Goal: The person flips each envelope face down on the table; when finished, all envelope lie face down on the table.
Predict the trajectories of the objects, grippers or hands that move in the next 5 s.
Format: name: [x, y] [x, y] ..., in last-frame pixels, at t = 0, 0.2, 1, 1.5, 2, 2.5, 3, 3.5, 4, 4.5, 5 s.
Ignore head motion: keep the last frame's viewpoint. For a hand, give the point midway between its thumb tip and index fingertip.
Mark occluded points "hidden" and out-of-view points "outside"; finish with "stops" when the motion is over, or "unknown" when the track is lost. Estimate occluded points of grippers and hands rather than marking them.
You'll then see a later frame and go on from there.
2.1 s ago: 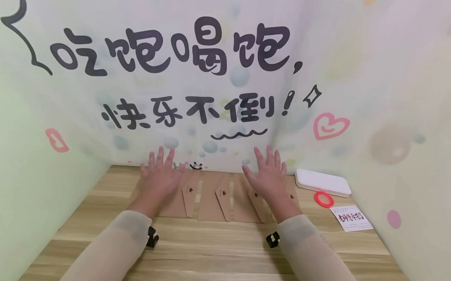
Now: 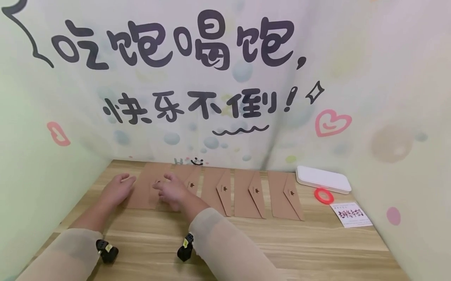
left hand: [130, 175] [130, 174] [139, 178] [154, 173] [157, 171] [145, 167] [132, 174] [133, 179] [150, 173] [173, 169] [174, 173]
right hand: [158, 179] [160, 179] [160, 181] [154, 181] [150, 178] [154, 177] [161, 178] [160, 178] [172, 174] [197, 170] [198, 176]

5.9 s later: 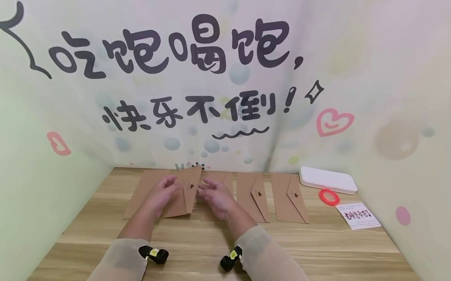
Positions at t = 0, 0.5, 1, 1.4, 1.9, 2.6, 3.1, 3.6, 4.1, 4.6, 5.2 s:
left hand: [179, 181] [188, 183] [190, 182] [189, 179] [181, 175] [169, 183] [172, 183] [190, 179] [209, 179] [215, 182] [216, 186]
right hand: [200, 185] [191, 187] [188, 186] [186, 185] [186, 188] [196, 184] [197, 184] [217, 175] [236, 177] [236, 183] [235, 183]

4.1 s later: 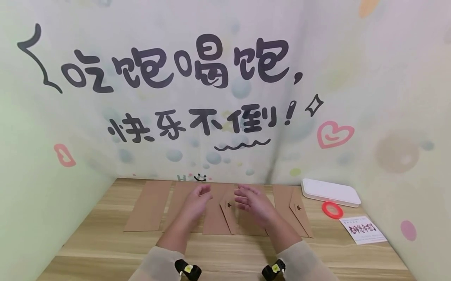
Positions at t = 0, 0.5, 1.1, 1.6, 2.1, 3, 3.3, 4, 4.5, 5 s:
left hand: [211, 190] [216, 193] [218, 196] [219, 197] [224, 196] [219, 190] [213, 190] [205, 195] [209, 196] [226, 195]
right hand: [238, 187] [238, 193] [237, 194] [238, 192] [228, 198] [224, 199] [229, 199] [234, 196] [236, 195] [255, 188]

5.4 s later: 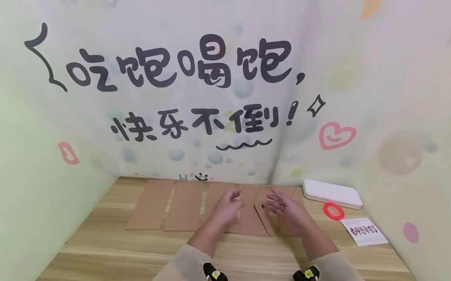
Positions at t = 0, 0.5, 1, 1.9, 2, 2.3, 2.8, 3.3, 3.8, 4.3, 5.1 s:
left hand: [243, 195] [249, 196] [250, 200] [257, 205] [259, 206] [264, 208] [264, 204] [255, 199] [246, 203] [243, 202] [262, 205]
right hand: [272, 191] [276, 195] [273, 199] [270, 199] [268, 200] [265, 200] [262, 200] [261, 204] [270, 202] [271, 201] [284, 193]

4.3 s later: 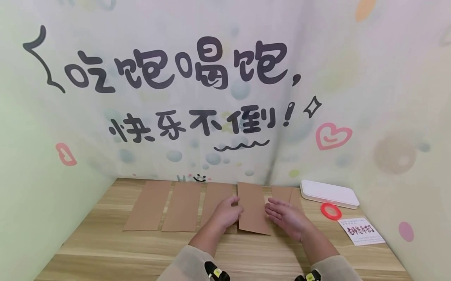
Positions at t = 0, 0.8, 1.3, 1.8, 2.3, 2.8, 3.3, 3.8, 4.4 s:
brown paper envelope: [290, 211] [290, 211] [290, 211] [290, 211] [290, 210] [291, 205] [290, 203] [286, 200] [286, 206]
left hand: [241, 202] [260, 205] [275, 210] [286, 213] [287, 215] [292, 218] [301, 214] [297, 211] [285, 208]
right hand: [268, 202] [282, 194] [304, 197] [308, 202] [308, 201] [302, 201] [296, 198] [290, 198] [291, 202]

